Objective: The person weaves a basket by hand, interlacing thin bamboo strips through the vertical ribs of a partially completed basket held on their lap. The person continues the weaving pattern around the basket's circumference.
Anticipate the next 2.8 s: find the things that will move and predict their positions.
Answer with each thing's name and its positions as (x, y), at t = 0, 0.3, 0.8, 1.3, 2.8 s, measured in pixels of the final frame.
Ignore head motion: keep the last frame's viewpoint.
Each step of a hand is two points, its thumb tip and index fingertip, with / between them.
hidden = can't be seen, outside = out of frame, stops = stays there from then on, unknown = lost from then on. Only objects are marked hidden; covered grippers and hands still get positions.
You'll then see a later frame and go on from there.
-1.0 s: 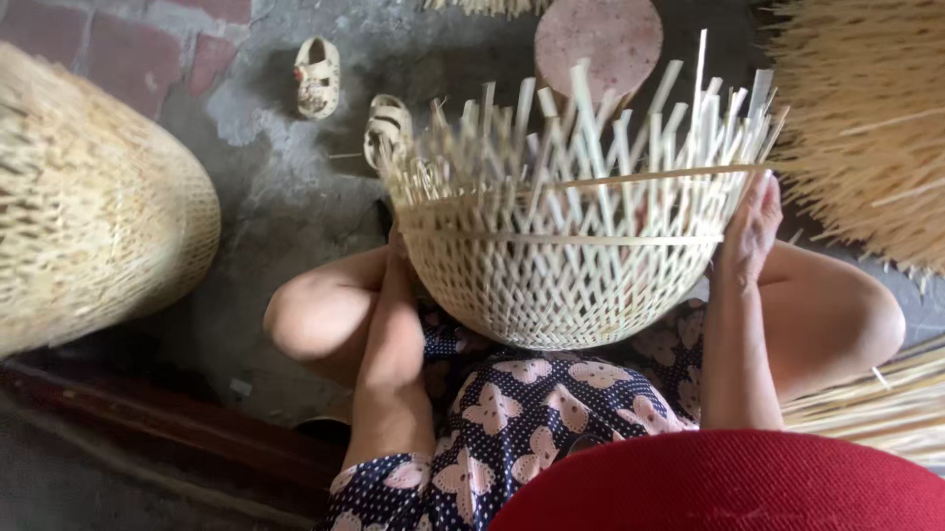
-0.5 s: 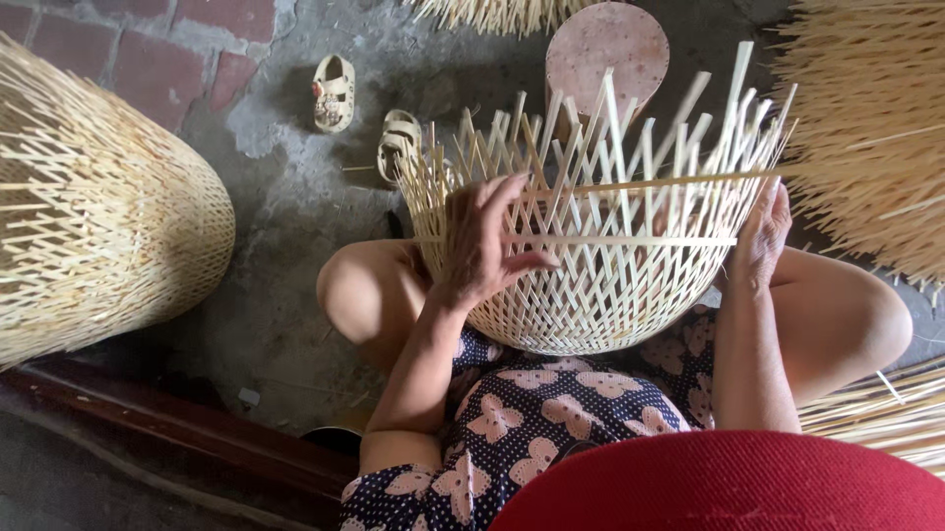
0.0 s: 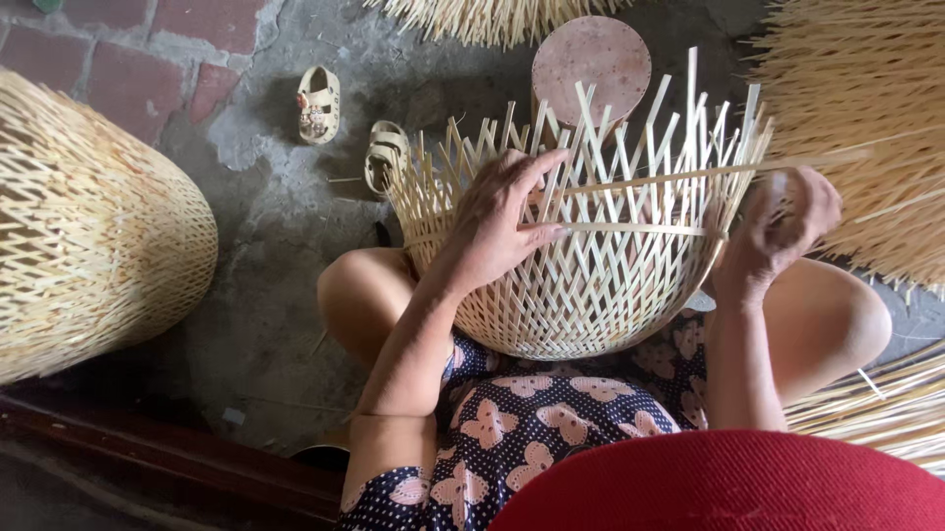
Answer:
partially woven bamboo basket: (569, 254) (576, 251) (577, 248) (578, 250) (603, 221)
long thin bamboo weaving strip: (672, 176) (694, 169) (689, 178) (687, 193) (722, 174)
left hand: (566, 233)/(555, 148) (583, 227)/(556, 168) (582, 228)/(563, 161) (581, 229)/(563, 174) (572, 193)/(574, 132)
right hand: (759, 183)/(781, 171) (608, 204)/(620, 159) (585, 191)/(625, 172) (604, 182)/(613, 188) (618, 185)/(620, 172)

